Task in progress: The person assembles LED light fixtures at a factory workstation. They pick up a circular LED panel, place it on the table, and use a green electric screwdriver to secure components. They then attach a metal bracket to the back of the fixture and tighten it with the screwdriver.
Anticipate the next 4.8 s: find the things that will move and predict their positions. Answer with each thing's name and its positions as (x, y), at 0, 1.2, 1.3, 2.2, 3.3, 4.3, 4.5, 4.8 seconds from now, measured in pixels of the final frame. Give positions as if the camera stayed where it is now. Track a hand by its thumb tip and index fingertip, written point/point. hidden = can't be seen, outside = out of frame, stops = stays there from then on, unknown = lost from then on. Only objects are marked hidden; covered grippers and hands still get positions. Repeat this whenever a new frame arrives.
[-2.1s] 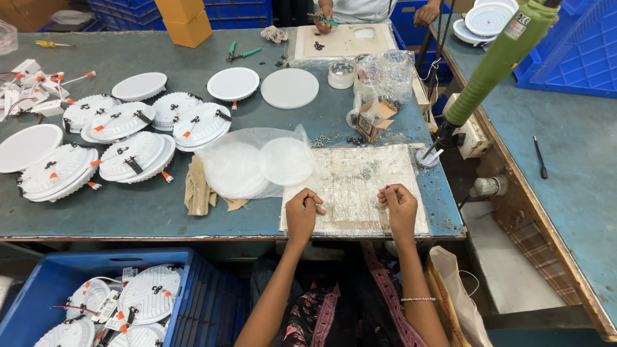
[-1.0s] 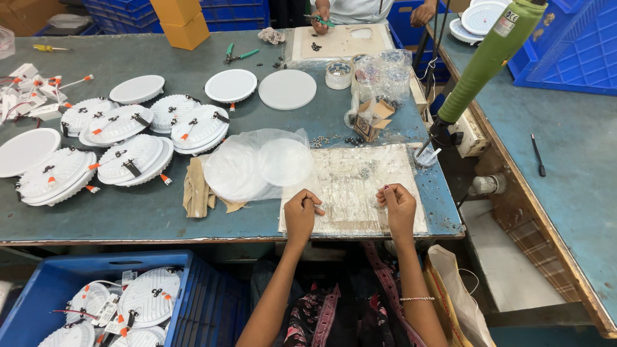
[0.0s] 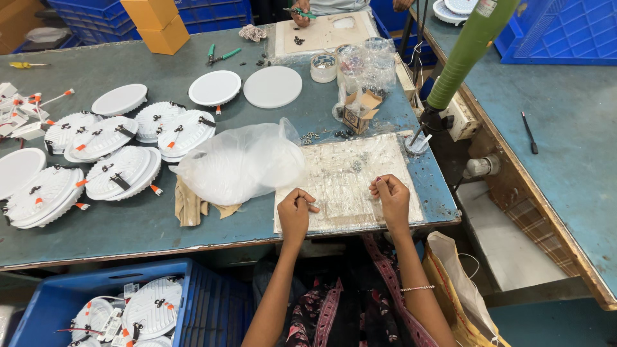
right hand: (379, 178)/(373, 184) (378, 179)/(373, 184) (378, 179)/(373, 184) (378, 179)/(373, 184) (534, 14)/(520, 24) (419, 163)/(413, 181) (371, 179)/(371, 194) (375, 181)/(373, 196)

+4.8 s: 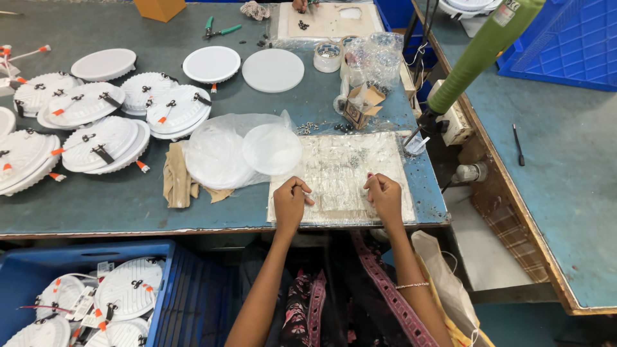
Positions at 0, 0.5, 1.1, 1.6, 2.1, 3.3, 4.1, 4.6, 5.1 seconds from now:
round white LED panel housing: hidden hidden (328, 26) (328, 26) (314, 89) (330, 182) (328, 185) (316, 178) (326, 178)
clear plastic bag of diffuser discs: (242, 149) (242, 149) (242, 149) (224, 146) (229, 139) stops
left hand: (298, 186)/(308, 191) (295, 187)/(306, 192) (301, 173)/(307, 165) (246, 130)/(240, 119) (292, 99)/(276, 102) (306, 185)/(305, 161) (309, 187)/(304, 163) (293, 189)/(292, 165) (291, 187)/(298, 169)
right hand: (370, 175)/(366, 190) (371, 176)/(367, 190) (373, 175)/(367, 188) (373, 173)/(366, 186) (375, 171)/(368, 184) (361, 179)/(356, 175) (358, 189)/(357, 179) (375, 190)/(365, 195) (392, 200)/(387, 201)

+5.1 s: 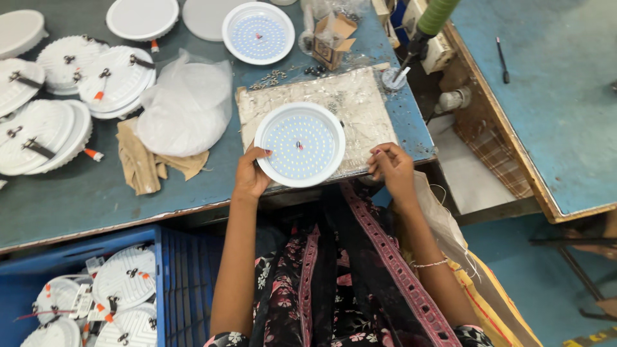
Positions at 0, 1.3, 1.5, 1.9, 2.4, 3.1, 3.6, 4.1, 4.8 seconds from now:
round white LED panel housing: (300, 145) (308, 159) (306, 158) (303, 161) (298, 167) stops
thin metal hand tool: hidden hidden hidden (395, 198) (310, 145) (310, 140) (310, 135) (307, 145) (313, 141)
left hand: (266, 154)/(272, 132) (279, 167)/(284, 131) (284, 162)/(286, 130) stops
right hand: (378, 152)/(373, 153) (350, 163)/(351, 147) (375, 185)/(374, 185) (407, 214)/(395, 221) (321, 153)/(313, 141) (314, 144)/(307, 140) (315, 135)/(308, 136) (311, 149)/(306, 142) (316, 142)/(309, 136)

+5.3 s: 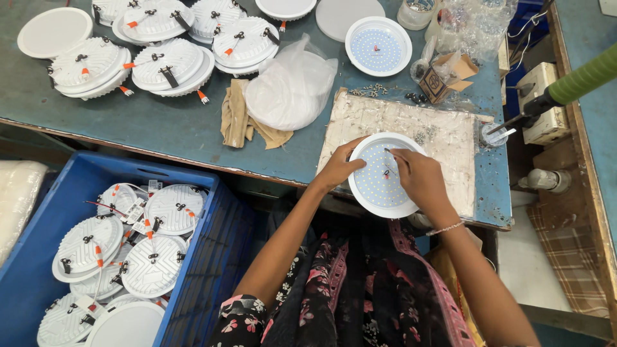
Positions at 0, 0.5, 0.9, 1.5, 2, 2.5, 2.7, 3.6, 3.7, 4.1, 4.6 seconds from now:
thin metal hand tool: (395, 154) (398, 155) (399, 153) (389, 155) (476, 228) hidden hidden hidden hidden hidden hidden
left hand: (363, 165)/(372, 138) (362, 165)/(372, 138) (363, 166)/(373, 138) (364, 165)/(370, 137) (363, 164)/(369, 136) (362, 166)/(371, 137) (362, 166)/(370, 137) (371, 167)/(375, 141) (370, 167)/(375, 141) (373, 161)/(375, 142) (378, 160)/(377, 148)
right hand: (396, 160)/(393, 152) (400, 158)/(395, 151) (399, 157)/(394, 151) (391, 161)/(391, 150) (490, 236)/(477, 228) (421, 211)/(422, 208) (411, 205)/(419, 198) (428, 165)/(424, 161) (424, 167)/(422, 161) (417, 181)/(425, 159) (416, 176)/(420, 164)

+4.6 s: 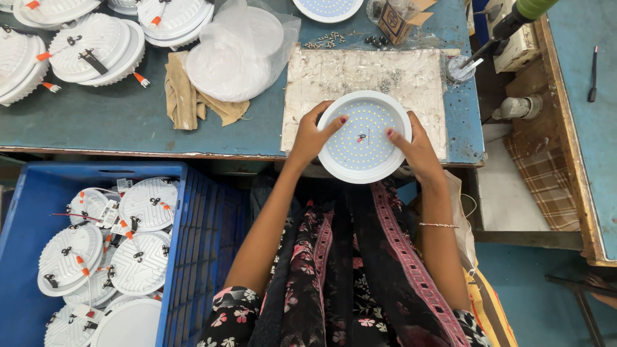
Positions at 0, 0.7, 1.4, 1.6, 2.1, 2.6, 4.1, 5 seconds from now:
green electric screwdriver: (537, 6) (537, 6) (537, 6) (537, 6) (537, 6) (537, 6) (537, 6) outside
left hand: (344, 121)/(342, 107) (346, 119)/(343, 108) (344, 126)/(343, 107) (345, 124)/(343, 109) (346, 123)/(342, 110) (345, 125)/(342, 114) (330, 37)/(335, 36) (368, 100)/(368, 94)
right hand: (387, 131)/(390, 117) (385, 138)/(389, 116) (390, 134)/(392, 121) (388, 139)/(389, 121) (388, 141)/(390, 122) (387, 142)/(389, 123) (401, 115)/(407, 110) outside

